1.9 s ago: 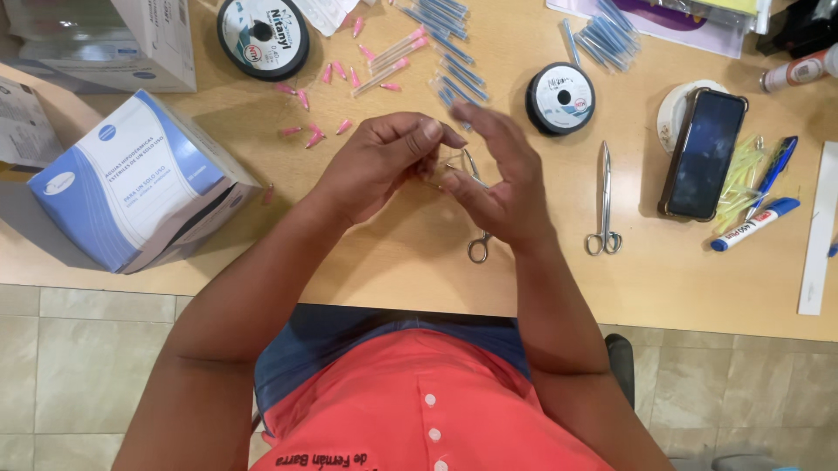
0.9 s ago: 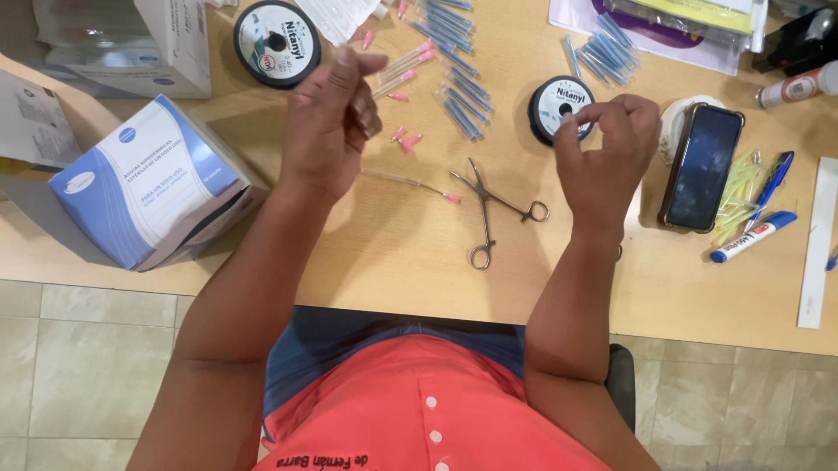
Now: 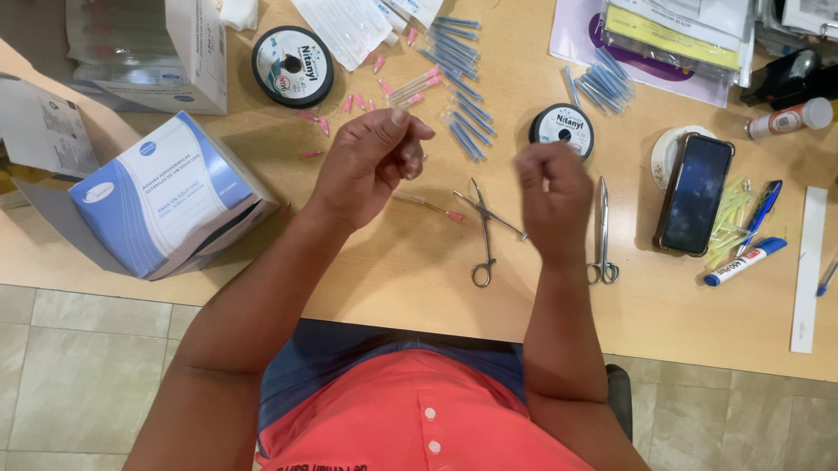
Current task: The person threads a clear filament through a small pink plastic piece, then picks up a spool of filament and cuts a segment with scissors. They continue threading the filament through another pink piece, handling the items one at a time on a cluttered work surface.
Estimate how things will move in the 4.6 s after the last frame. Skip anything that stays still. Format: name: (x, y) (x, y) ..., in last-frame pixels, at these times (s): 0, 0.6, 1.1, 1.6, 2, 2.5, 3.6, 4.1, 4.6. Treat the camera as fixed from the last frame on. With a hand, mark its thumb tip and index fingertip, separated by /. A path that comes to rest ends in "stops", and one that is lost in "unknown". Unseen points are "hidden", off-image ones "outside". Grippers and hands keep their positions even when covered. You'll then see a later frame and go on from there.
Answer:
clear filament strand: (471, 143) (450, 164) (463, 134) (516, 158) (512, 159) (463, 173) (464, 156) (465, 137) (468, 124)
left hand: (399, 113)/(422, 128) (406, 109)/(430, 120) (363, 87)/(392, 108) (424, 165)/(423, 169) (388, 100)/(393, 125) (448, 164)/(455, 184) (449, 151)/(460, 142) (406, 122)/(410, 124) (321, 62)/(320, 83)
right hand: (524, 152)/(517, 162) (472, 180)/(475, 176) (542, 149)/(546, 146) (623, 133)/(613, 129) (545, 146)/(544, 142) (472, 170)/(473, 167) (474, 160)/(473, 165) (504, 150)/(502, 153) (519, 141)/(512, 140)

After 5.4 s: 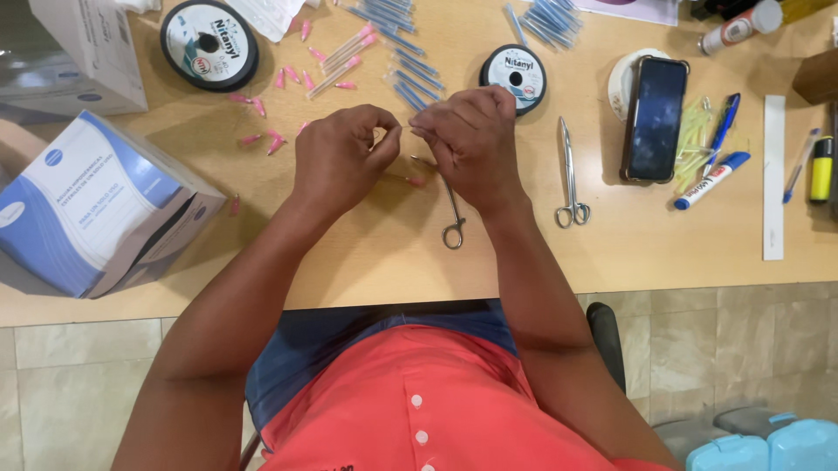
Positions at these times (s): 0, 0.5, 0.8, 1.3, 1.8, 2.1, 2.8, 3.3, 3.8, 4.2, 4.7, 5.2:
steel scissors: (570, 179) (572, 176) (567, 183) (560, 210) (471, 221) (525, 208) (560, 179) stops
needle with pink hub: (411, 181) (411, 181) (411, 181) (411, 181) (411, 181) (411, 181) (411, 181) (411, 181) (411, 181) (410, 179) (402, 161) (393, 140)
clear filament strand: (406, 128) (450, 143) (474, 156) (474, 156) (450, 176) (424, 159) (389, 197) (388, 118) (485, 118) (458, 141) (397, 131) (403, 146)
left hand: (398, 131)/(392, 132) (424, 155)/(419, 155) (438, 174)/(439, 168) (438, 174)/(441, 170) (438, 177)/(441, 174) (426, 149)/(424, 153) (416, 131)/(411, 133) (391, 118)/(389, 123) (346, 88)/(344, 87) (408, 167)/(386, 177) (389, 130)/(379, 131) (393, 141)/(394, 122)
right hand: (412, 124)/(415, 123) (574, 224)/(576, 202) (568, 224)/(588, 203) (535, 242)/(544, 234) (462, 264)/(467, 266) (510, 256)/(521, 233) (529, 179)/(537, 169) (395, 108)/(397, 106) (541, 48)/(535, 57) (532, 52)/(527, 60) (396, 125)/(396, 126) (402, 134)/(405, 129)

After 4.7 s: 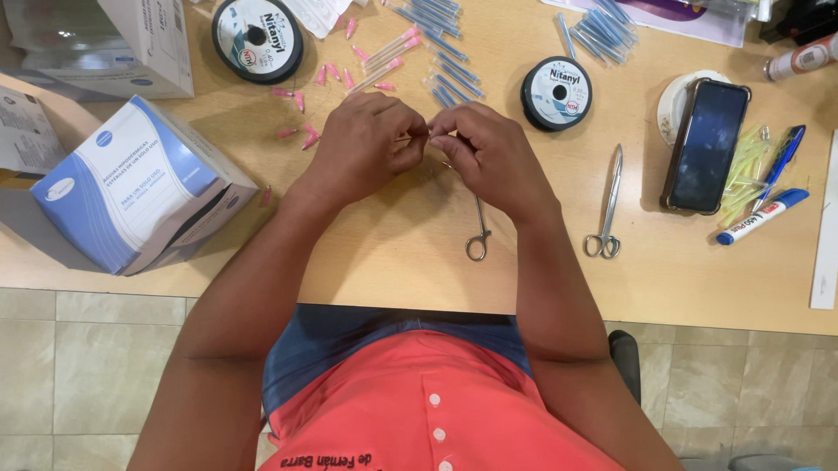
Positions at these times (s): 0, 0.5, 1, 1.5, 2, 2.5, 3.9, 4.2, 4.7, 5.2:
needle with pink hub: (433, 165) (426, 144) (394, 83) (396, 88) (396, 90) (392, 88) (376, 77) (385, 83) (371, 71) (401, 95)
clear filament strand: (432, 139) (436, 153) (434, 141) (420, 167) (416, 165) (413, 165) (415, 161) (416, 156) (410, 172) (410, 174)
left hand: (424, 135)/(414, 135) (428, 147)/(430, 128) (386, 84)/(385, 73) (392, 87)/(392, 79) (396, 91)/(392, 86) (394, 89)/(387, 87) (376, 80)/(367, 79) (384, 85)/(373, 85) (371, 73)/(354, 77) (402, 94)/(394, 92)
right hand: (432, 132)/(432, 133) (438, 141)/(440, 135) (451, 119)/(448, 121) (432, 135)/(448, 142) (428, 136)/(452, 151) (426, 134)/(447, 149) (440, 125)/(446, 114) (436, 125)/(447, 123) (430, 130)/(438, 123) (424, 131)/(443, 105)

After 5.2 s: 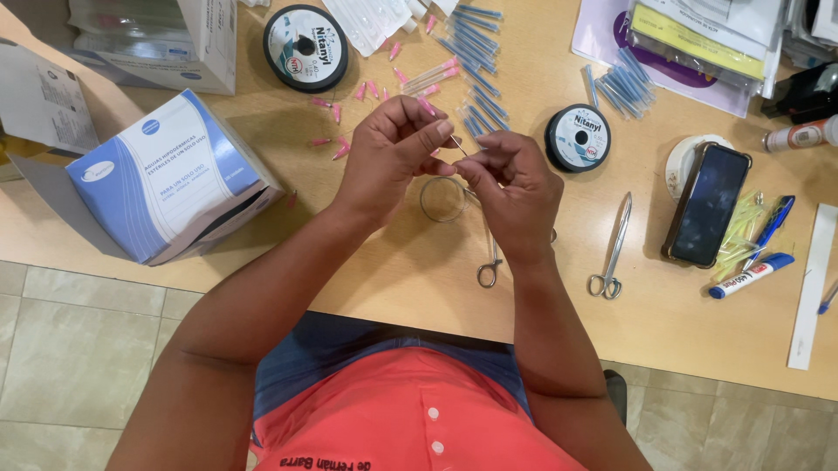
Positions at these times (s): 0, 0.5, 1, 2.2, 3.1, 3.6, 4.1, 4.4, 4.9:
needle with pink hub: (439, 122) (470, 156) (482, 177) (477, 186) (477, 185) (476, 183) (477, 185) (478, 186) (472, 199)
clear filament strand: (443, 199) (451, 207) (469, 218) (506, 148) (513, 150) (499, 152) (509, 143) (519, 125) (519, 123)
left hand: (449, 124)/(440, 120) (478, 173)/(477, 138) (483, 192)/(492, 157) (481, 196)/(489, 164) (481, 193)/(488, 162) (479, 191)/(490, 164) (479, 193)/(491, 168) (480, 194)/(494, 167) (481, 193)/(489, 161)
right hand: (461, 160)/(483, 139) (503, 145)/(504, 130) (508, 141)/(507, 141) (571, 119)/(566, 121) (556, 114)/(554, 121) (511, 136)/(526, 122) (548, 122)/(546, 132) (555, 120)/(558, 122) (477, 160)/(484, 149)

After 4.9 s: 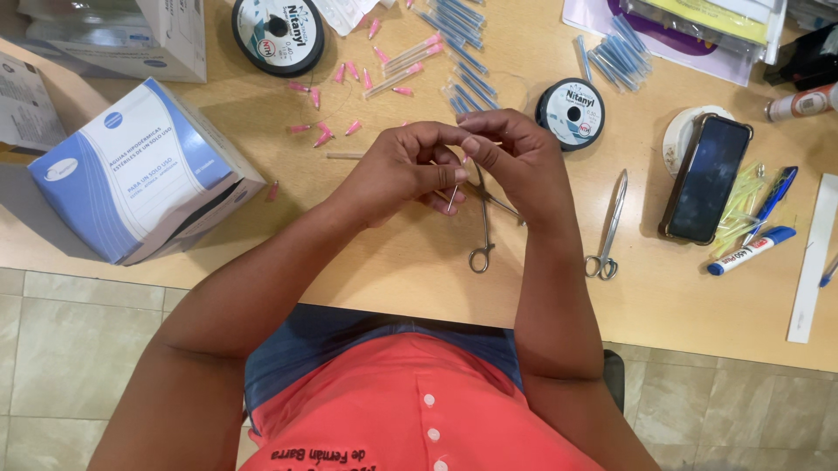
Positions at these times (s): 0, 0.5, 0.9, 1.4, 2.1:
needle with pink hub: (458, 181) (463, 168) (465, 166) (455, 145) (456, 141)
clear filament strand: (504, 98) (501, 121) (525, 67) (475, 152) (481, 139)
left hand: (468, 175)/(475, 140) (465, 176)/(478, 148) (467, 176)/(480, 145) (455, 154)/(463, 122) (456, 153)/(462, 127)
right hand: (462, 139)/(469, 127) (515, 105)/(517, 103) (546, 93)/(547, 97) (504, 116)/(511, 74) (502, 115)/(499, 142)

